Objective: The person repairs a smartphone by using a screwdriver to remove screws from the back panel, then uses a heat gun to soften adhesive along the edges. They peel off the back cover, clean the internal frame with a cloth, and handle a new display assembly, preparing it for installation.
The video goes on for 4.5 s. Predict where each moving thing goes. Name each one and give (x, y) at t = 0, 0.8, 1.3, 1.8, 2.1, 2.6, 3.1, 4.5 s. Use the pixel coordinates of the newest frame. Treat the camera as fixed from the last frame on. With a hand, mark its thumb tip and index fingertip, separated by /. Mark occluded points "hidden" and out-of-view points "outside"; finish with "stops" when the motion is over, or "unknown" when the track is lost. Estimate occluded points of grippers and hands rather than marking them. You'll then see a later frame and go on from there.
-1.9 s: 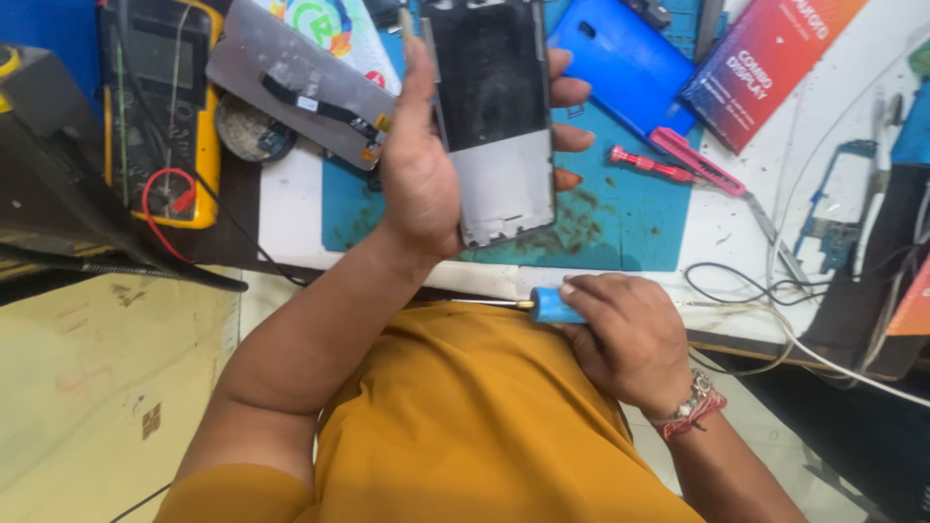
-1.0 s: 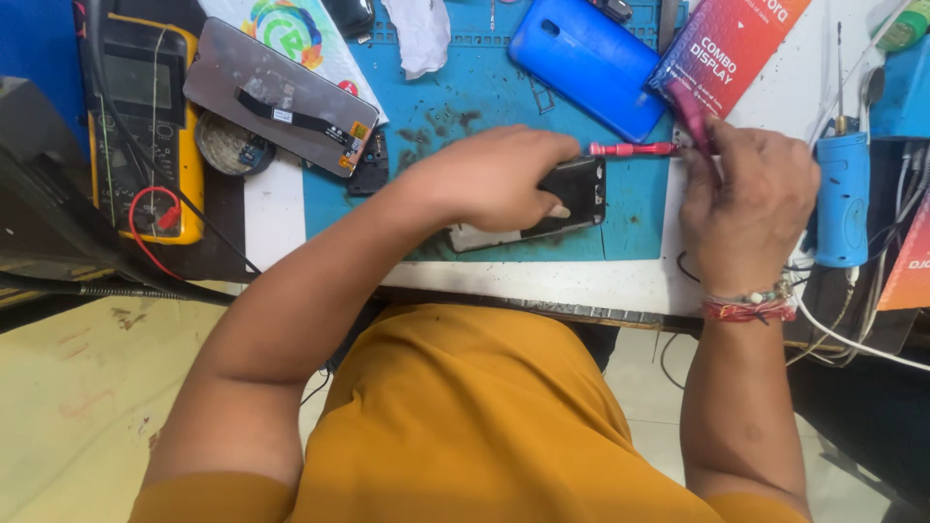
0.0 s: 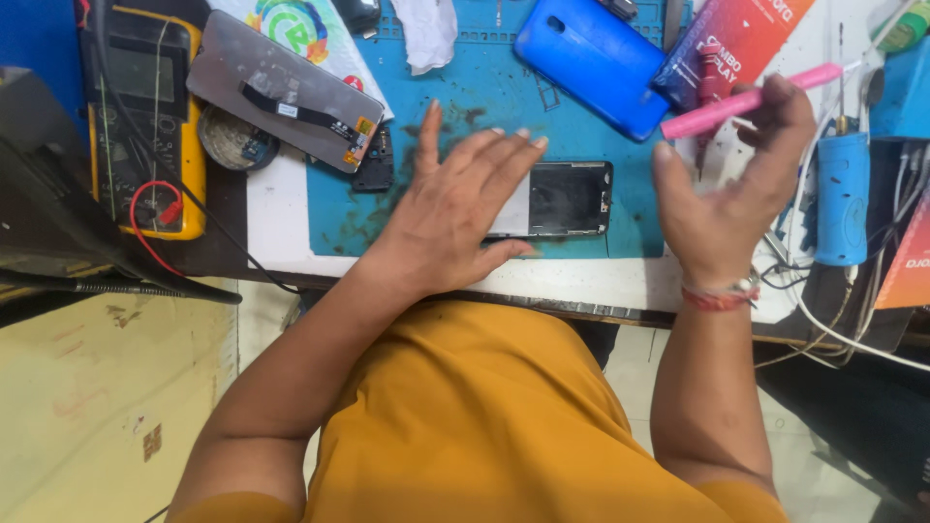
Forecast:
black and silver smartphone frame: (532, 200) (520, 192) (525, 192) (527, 190) (521, 192) (525, 190) (524, 183) (529, 181)
pink utility knife: (751, 100) (470, 158) (463, 184) (456, 211) (451, 228) hidden hidden (569, 229)
pinkish-red precision screwdriver: (708, 96) (776, 138) stops
left hand: (529, 252)/(531, 142) (476, 239)/(447, 173) (476, 235)/(451, 168) (476, 236)/(455, 169) (465, 234)/(458, 217) (480, 236)/(441, 162) (477, 235)/(450, 163) (466, 169)/(449, 132)
right hand: (672, 143)/(755, 100) (489, 184)/(461, 149) (486, 190)/(454, 158) (504, 226)/(473, 206) (488, 230)/(485, 207) (479, 171)/(474, 157) (477, 175)/(459, 148) (569, 221)/(580, 201)

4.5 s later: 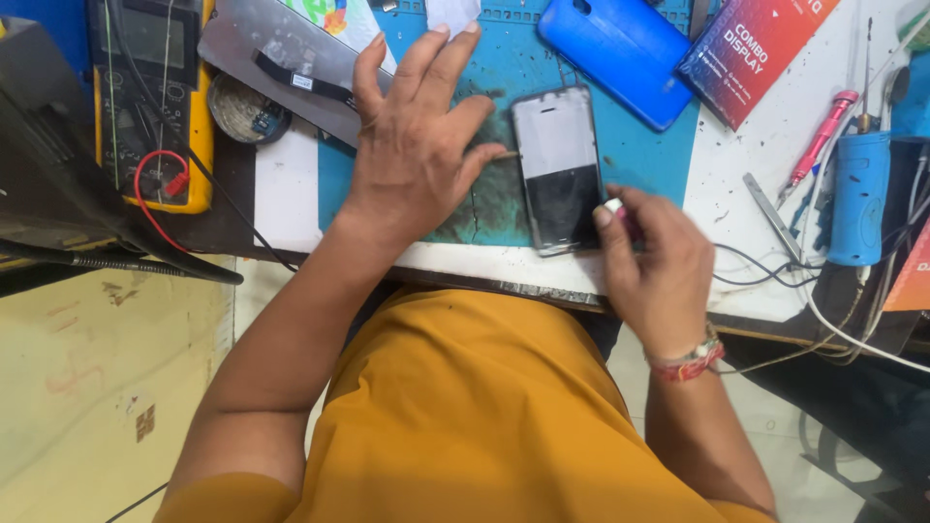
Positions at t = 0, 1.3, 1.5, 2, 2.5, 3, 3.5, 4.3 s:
left hand: (496, 155)/(482, 116) (537, 263)/(512, 146) (536, 262)/(512, 146) (532, 263)/(512, 147) (523, 247)/(515, 147) (496, 211)/(487, 218) (528, 261)/(505, 170) (523, 258)/(506, 171)
right hand: (598, 212)/(610, 192) (563, 104)/(557, 95) (566, 112)/(553, 96) (548, 183)/(524, 160) (524, 255)/(502, 231) (543, 223)/(548, 216) (564, 102)/(565, 96) (525, 202)/(517, 190)

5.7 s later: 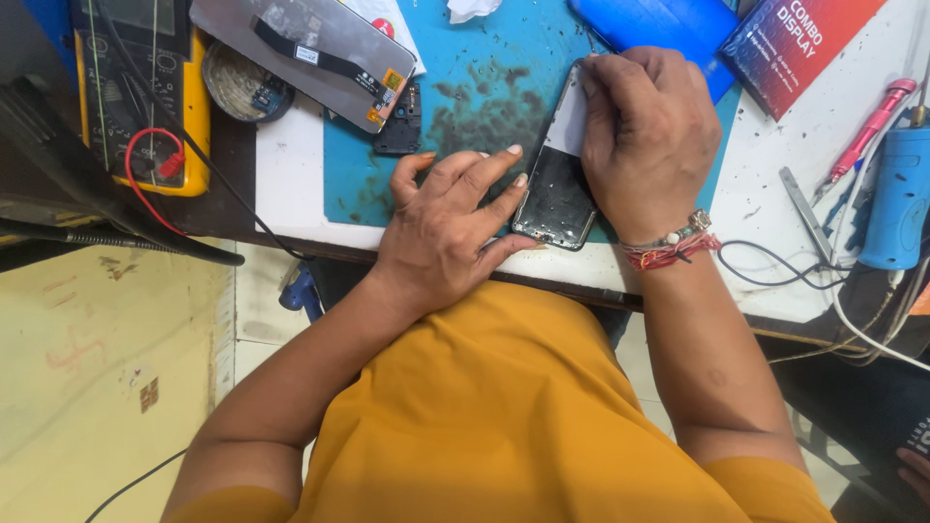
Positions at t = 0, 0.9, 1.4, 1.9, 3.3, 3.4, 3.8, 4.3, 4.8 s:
black and silver smartphone frame: (574, 158) (584, 158) (583, 163) (594, 170) (581, 167) stops
left hand: (532, 247)/(520, 189) (521, 244)/(523, 189) (565, 276)/(528, 160) (540, 238)/(538, 119) (531, 234)/(469, 77) (530, 234)/(468, 75) (533, 229)/(458, 73) (526, 231)/(461, 75) (525, 227)/(462, 78)
right hand: (598, 81)/(595, 75) (532, 250)/(523, 222) (624, 192)/(630, 186) (710, 102)/(712, 93) (521, 151)/(517, 139) (522, 151)/(516, 137) (528, 157)/(509, 140) (525, 191)/(506, 169) (513, 220)/(504, 197)

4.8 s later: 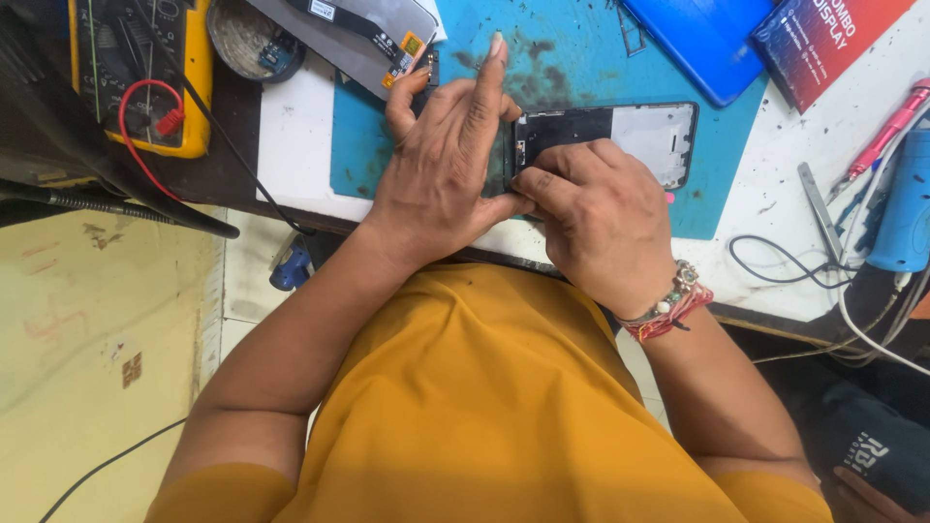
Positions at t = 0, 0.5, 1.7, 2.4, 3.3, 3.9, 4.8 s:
pink utility knife: (661, 196) hidden hidden hidden hidden hidden (615, 140)
left hand: (538, 215)/(490, 52) (537, 183)/(504, 45) (536, 173)/(514, 41) (534, 168)/(521, 42) (542, 182)/(530, 49) (535, 178)/(536, 56) (551, 189)/(548, 55)
right hand: (528, 206)/(521, 181) (554, 156)/(553, 142) (539, 145)/(531, 127) (533, 162)/(523, 147) (547, 147)/(544, 129) (549, 157)/(542, 145) (583, 171)/(598, 128)

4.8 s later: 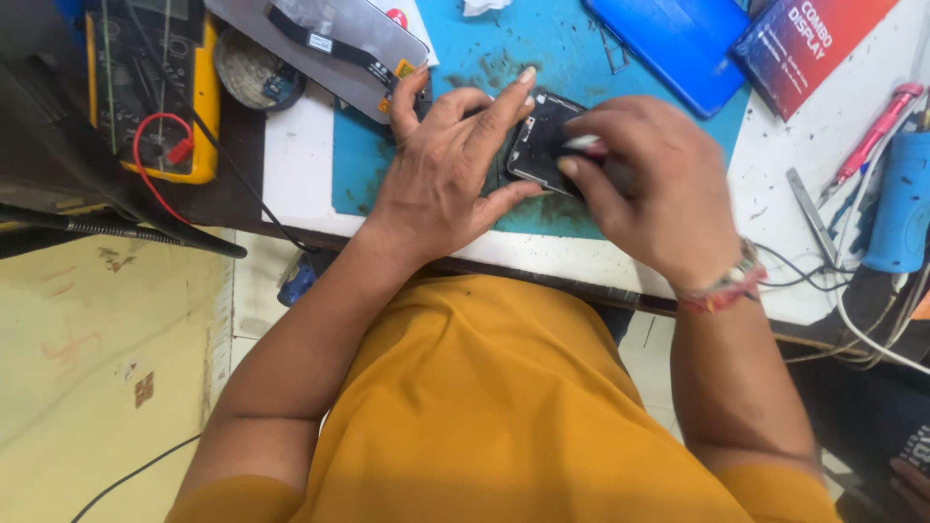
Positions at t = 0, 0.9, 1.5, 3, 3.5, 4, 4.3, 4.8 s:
black and silver smartphone frame: (589, 153) (568, 157) (564, 157) (565, 153) (570, 155) (576, 152) stops
left hand: (540, 196)/(524, 71) (554, 226)/(516, 121) (561, 259)/(522, 127) (560, 256)/(524, 123) (556, 256)/(522, 126) (556, 251)/(525, 126) (551, 247)/(527, 127) (551, 244)/(530, 128)
right hand: (566, 177)/(576, 136) (624, 164)/(618, 124) (574, 77)/(572, 70) (561, 126)/(554, 121) (551, 174)/(541, 165) (551, 197)/(540, 183) (550, 236)/(531, 227) (550, 240)/(533, 228)

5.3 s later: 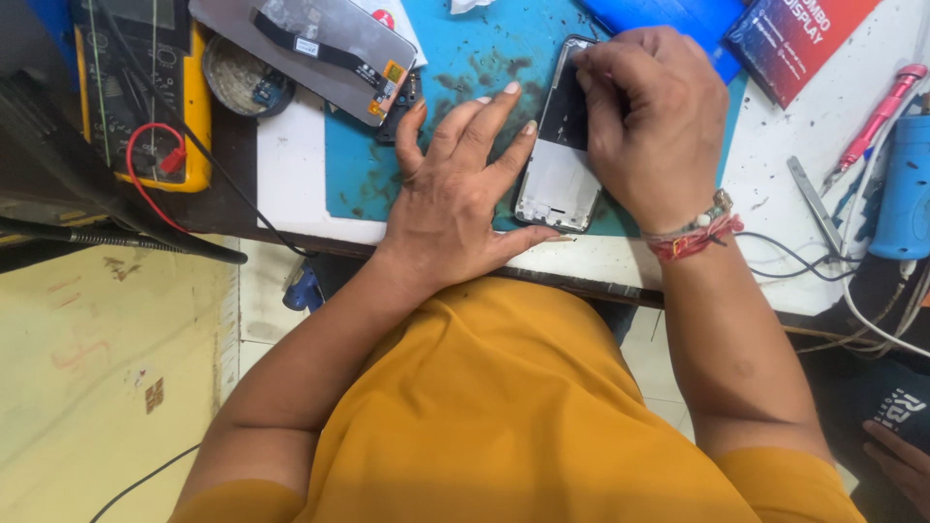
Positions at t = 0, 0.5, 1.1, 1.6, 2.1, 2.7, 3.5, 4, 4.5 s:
black and silver smartphone frame: (575, 138) (573, 136) (573, 138) (571, 138) (580, 139) (587, 134) (596, 143) (608, 145) (614, 160)
pink utility knife: hidden hidden hidden hidden (677, 207) (714, 195) (766, 177) stops
left hand: (555, 241)/(530, 135) (555, 241)/(529, 136) (553, 239)/(533, 137) (552, 241)/(531, 139) (549, 243)/(530, 139) (547, 234)/(533, 155) (542, 226)/(532, 181) (540, 259)/(566, 205) (538, 234)/(525, 169)
right hand: (598, 74)/(592, 73) (590, 55)/(583, 52) (597, 60)/(587, 56) (601, 69)/(580, 59) (546, 198)/(534, 177) (637, 201)/(620, 190) (910, 247)/outside (587, 210)/(692, 146) (666, 192)/(675, 168)

